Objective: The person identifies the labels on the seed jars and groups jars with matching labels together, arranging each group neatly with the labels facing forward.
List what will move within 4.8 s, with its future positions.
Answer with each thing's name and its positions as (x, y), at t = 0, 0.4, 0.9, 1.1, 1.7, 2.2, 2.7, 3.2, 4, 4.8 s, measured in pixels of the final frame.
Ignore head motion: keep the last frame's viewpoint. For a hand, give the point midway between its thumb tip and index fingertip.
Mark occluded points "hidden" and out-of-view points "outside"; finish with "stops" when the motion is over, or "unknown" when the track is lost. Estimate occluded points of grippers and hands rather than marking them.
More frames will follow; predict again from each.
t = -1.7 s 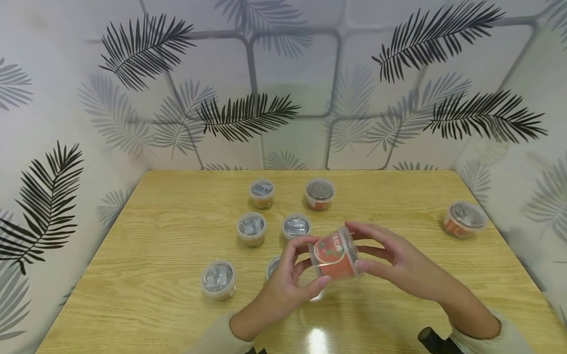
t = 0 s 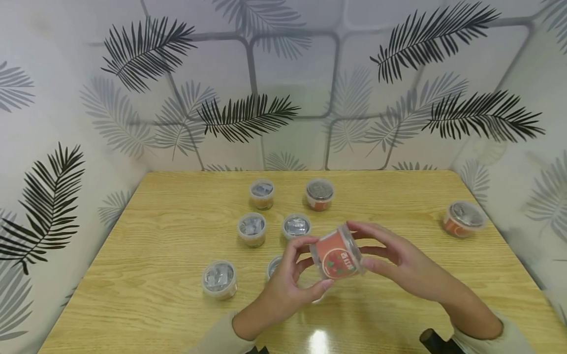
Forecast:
seed jar with red label: (337, 254) (339, 257) (340, 260) (338, 260) (336, 263) (337, 262) (356, 252) (389, 233) (423, 221) (429, 220)
left hand: (321, 255) (324, 257) (323, 255) (324, 256) (329, 259) (329, 259) (313, 258) (301, 262) stops
right hand: (352, 236) (350, 237) (351, 242) (350, 245) (346, 246) (343, 243) (352, 237) (377, 221) (407, 209) (413, 208)

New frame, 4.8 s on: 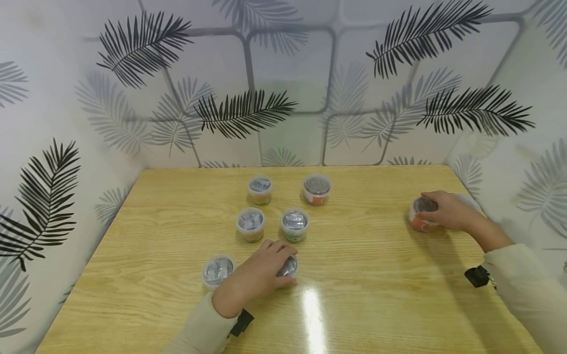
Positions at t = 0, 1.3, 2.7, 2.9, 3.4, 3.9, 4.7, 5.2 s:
seed jar with red label: (316, 189) (316, 189) (318, 194) (319, 198) (326, 213) (329, 227) (312, 233) (308, 231)
left hand: (297, 259) (294, 259) (293, 260) (293, 260) (294, 260) (295, 260) (303, 234) (301, 231)
right hand: (408, 202) (346, 187) (314, 186) (315, 191) (321, 208) (325, 219) stops

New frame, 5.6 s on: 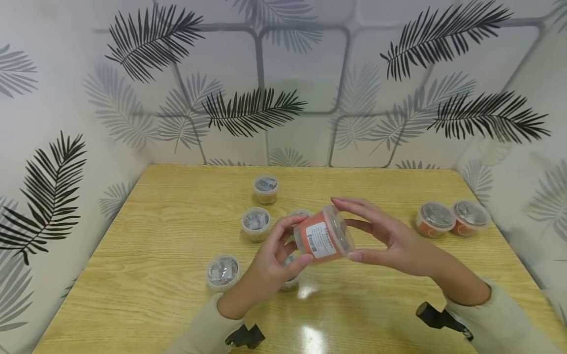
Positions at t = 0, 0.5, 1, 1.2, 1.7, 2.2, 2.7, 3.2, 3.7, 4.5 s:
seed jar with red label: (323, 236) (323, 240) (323, 235) (322, 235) (322, 233) (323, 235) (322, 236) (325, 238) (334, 238) (374, 216)
left hand: (308, 231) (307, 230) (304, 228) (306, 230) (306, 228) (305, 227) (308, 230) (314, 234) (317, 239) (297, 260)
right hand: (341, 224) (339, 231) (338, 228) (338, 226) (338, 223) (339, 226) (336, 225) (335, 224) (336, 225) (364, 207)

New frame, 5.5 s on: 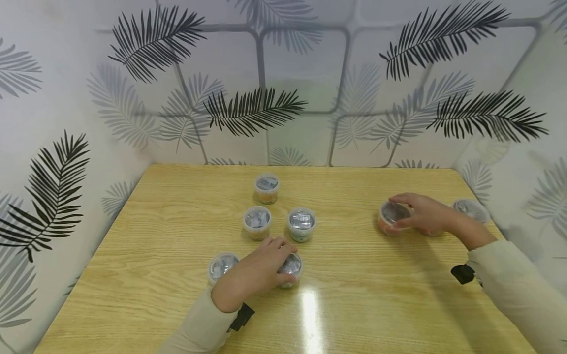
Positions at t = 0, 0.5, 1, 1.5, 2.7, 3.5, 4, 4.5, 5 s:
seed jar with teal label: (302, 224) (302, 224) (302, 224) (302, 224) (302, 224) (302, 224) (300, 228) (307, 230) (324, 235)
right hand: (384, 209) (389, 211) (389, 212) (389, 213) (344, 216) (302, 217) (296, 217) (303, 219) (324, 222)

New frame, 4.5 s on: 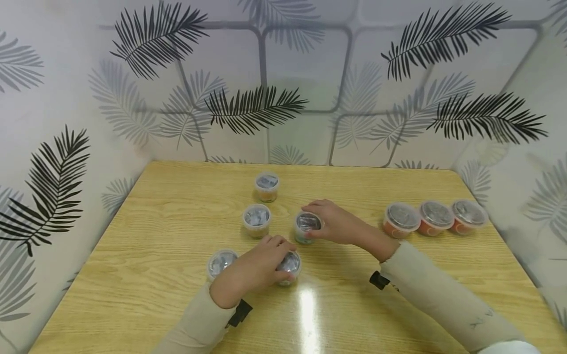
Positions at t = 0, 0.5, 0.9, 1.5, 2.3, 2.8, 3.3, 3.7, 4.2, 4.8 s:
seed jar with teal label: (307, 226) (323, 231) (334, 231) (329, 233) (326, 232) (325, 242) (325, 242) (337, 226) (337, 222) (336, 220)
left hand: (296, 256) (297, 253) (315, 235) (313, 233) (311, 229) (316, 236) (318, 238) (305, 250) (298, 256) unknown
right hand: (303, 218) (323, 220) (343, 220) (345, 220) (343, 221) (335, 228) (331, 229) (332, 216) stops

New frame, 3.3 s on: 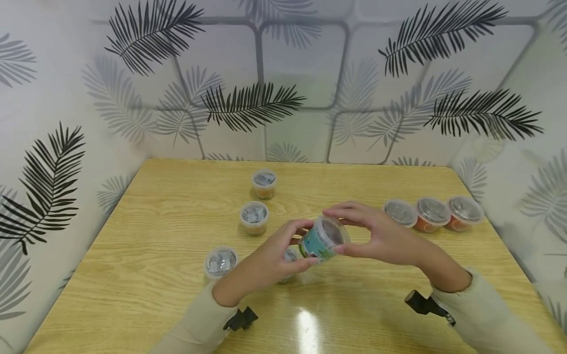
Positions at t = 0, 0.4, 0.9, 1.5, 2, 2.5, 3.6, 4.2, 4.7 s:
seed jar with teal label: (322, 239) (333, 223) (334, 219) stops
seed jar with teal label: (284, 265) (284, 265) (284, 265) (284, 265) (284, 265) (284, 265) (284, 263) (291, 259) (302, 246)
left hand: (315, 235) (302, 247) (296, 253) unknown
right hand: (328, 226) (329, 213) (328, 211) (328, 211) (328, 210) (328, 210) (290, 253) (291, 252) (305, 241)

